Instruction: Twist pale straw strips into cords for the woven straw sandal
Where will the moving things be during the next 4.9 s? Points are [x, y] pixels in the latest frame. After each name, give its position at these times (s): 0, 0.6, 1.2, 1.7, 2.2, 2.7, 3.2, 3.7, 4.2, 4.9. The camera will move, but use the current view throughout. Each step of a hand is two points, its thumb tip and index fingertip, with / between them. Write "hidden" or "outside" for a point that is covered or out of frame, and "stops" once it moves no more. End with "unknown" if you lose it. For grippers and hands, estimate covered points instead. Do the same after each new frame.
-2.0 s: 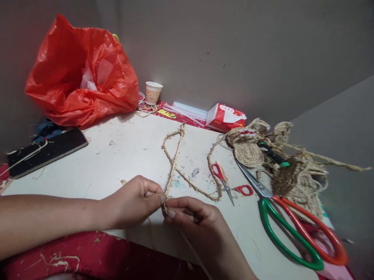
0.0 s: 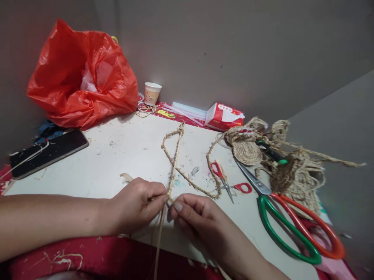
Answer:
braided straw cord: [174, 166] [169, 171] [161, 172] [163, 169] [171, 165] stops
left hand: [168, 200]/[166, 215] [167, 208]/[165, 221] [166, 205]/[161, 215] [167, 201]/[155, 213] [166, 203]/[163, 219] [161, 204]/[160, 222] [147, 221]/[156, 215] [157, 200]/[160, 200] [167, 204]/[166, 223] [166, 205]/[158, 214]
right hand: [172, 202]/[173, 220] [165, 219]/[165, 223] [143, 254]/[144, 266] [148, 210]/[155, 217] [165, 200]/[163, 221] [165, 199]/[162, 222] [164, 200]/[173, 230] [171, 199]/[173, 224] [168, 201]/[168, 223] [169, 208]/[176, 227]

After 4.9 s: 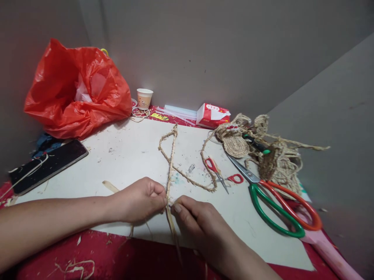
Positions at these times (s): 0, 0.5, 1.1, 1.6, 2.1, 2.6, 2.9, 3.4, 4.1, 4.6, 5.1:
braided straw cord: [171, 164] [172, 166] [170, 166] [172, 167] [178, 170] [178, 171] [179, 171] [179, 170] [182, 168] stops
loose pale straw strip: [112, 187] [112, 187] [112, 187] [112, 187] [112, 187] [112, 187] [86, 214] [111, 213] [163, 235] [138, 225] [136, 229]
left hand: [170, 203]/[163, 212] [174, 206]/[169, 219] [179, 204]/[170, 217] [172, 203]/[165, 216] [127, 150]/[116, 158] [119, 190]/[108, 200] [115, 168]/[113, 174] [146, 182]/[139, 181] [176, 202]/[170, 206] [186, 204]/[173, 198] [178, 205]/[174, 200]
right hand: [172, 206]/[180, 223] [164, 220]/[170, 239] [173, 195]/[173, 215] [169, 196]/[182, 218] [180, 195]/[195, 215] [180, 197]/[194, 216] [181, 196]/[192, 217] [178, 195]/[190, 216] [178, 193]/[188, 216] [177, 193]/[186, 215] [176, 194]/[184, 215]

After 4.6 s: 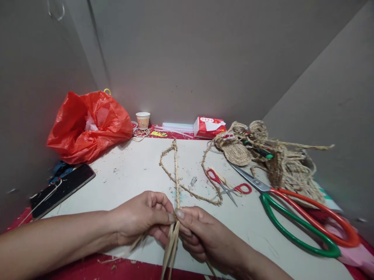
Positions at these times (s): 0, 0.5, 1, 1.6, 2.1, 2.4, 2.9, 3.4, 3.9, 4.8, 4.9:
braided straw cord: [177, 182] [176, 181] [176, 182] [175, 182] [171, 185] [174, 193] [182, 206] [175, 200] [173, 191] [171, 184] [171, 184]
loose pale straw strip: [138, 241] [137, 246] [126, 234] hidden hidden hidden hidden hidden hidden hidden hidden
left hand: [182, 218]/[172, 214] [176, 220]/[173, 216] [178, 217]/[171, 215] [173, 218]/[168, 218] [165, 218]/[167, 224] [168, 228]/[171, 231] [175, 245]/[178, 242] [177, 247]/[176, 232] [172, 234]/[176, 238] [174, 222]/[171, 233] [175, 224]/[172, 234]
right hand: [176, 208]/[188, 232] [174, 209]/[186, 232] [174, 209]/[187, 234] [173, 209]/[186, 234] [167, 213]/[180, 236] [167, 217]/[172, 235] [172, 238]/[184, 247] [166, 233]/[173, 248] [169, 223]/[177, 242] [172, 222]/[174, 239] [173, 222]/[175, 240]

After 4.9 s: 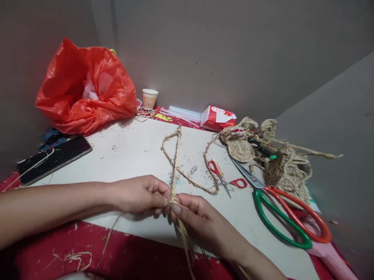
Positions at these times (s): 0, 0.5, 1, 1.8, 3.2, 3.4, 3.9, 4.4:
left hand: [175, 207]/[171, 216] [181, 202]/[167, 211] [179, 203]/[173, 217] [179, 202]/[171, 214] [158, 249]/[157, 265] [166, 199]/[170, 196] [172, 204]/[169, 225] [170, 207]/[163, 218]
right hand: [173, 205]/[172, 220] [172, 207]/[172, 216] [174, 211]/[181, 233] [199, 200]/[192, 199] [170, 200]/[171, 219] [172, 199]/[175, 220] [170, 204]/[169, 224] [170, 212]/[166, 224]

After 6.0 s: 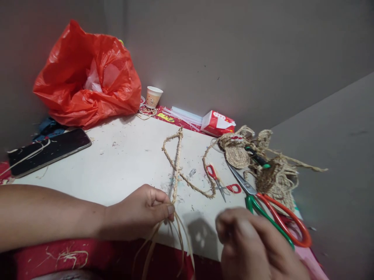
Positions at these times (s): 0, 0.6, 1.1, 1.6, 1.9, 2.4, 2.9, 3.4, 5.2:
left hand: [182, 209]/[173, 223] [180, 214]/[171, 226] [165, 211]/[157, 223] [151, 261]/[157, 262] [172, 206]/[173, 203] [171, 211]/[172, 229] [173, 209]/[163, 222] [178, 216]/[171, 229] unknown
right hand: [211, 223]/[198, 223] [171, 221]/[169, 232] [172, 203]/[181, 232] [171, 206]/[168, 227] [177, 203]/[178, 227] [171, 210]/[175, 230] [175, 214]/[182, 236] [165, 239]/[160, 241] [177, 205]/[177, 227]

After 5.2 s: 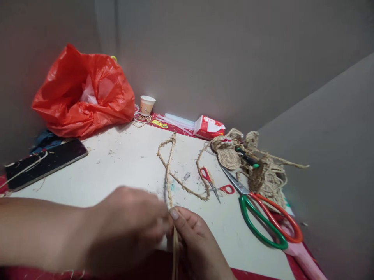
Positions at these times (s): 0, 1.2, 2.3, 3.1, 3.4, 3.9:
braided straw cord: [167, 170] [166, 161] [212, 131] hidden hidden hidden

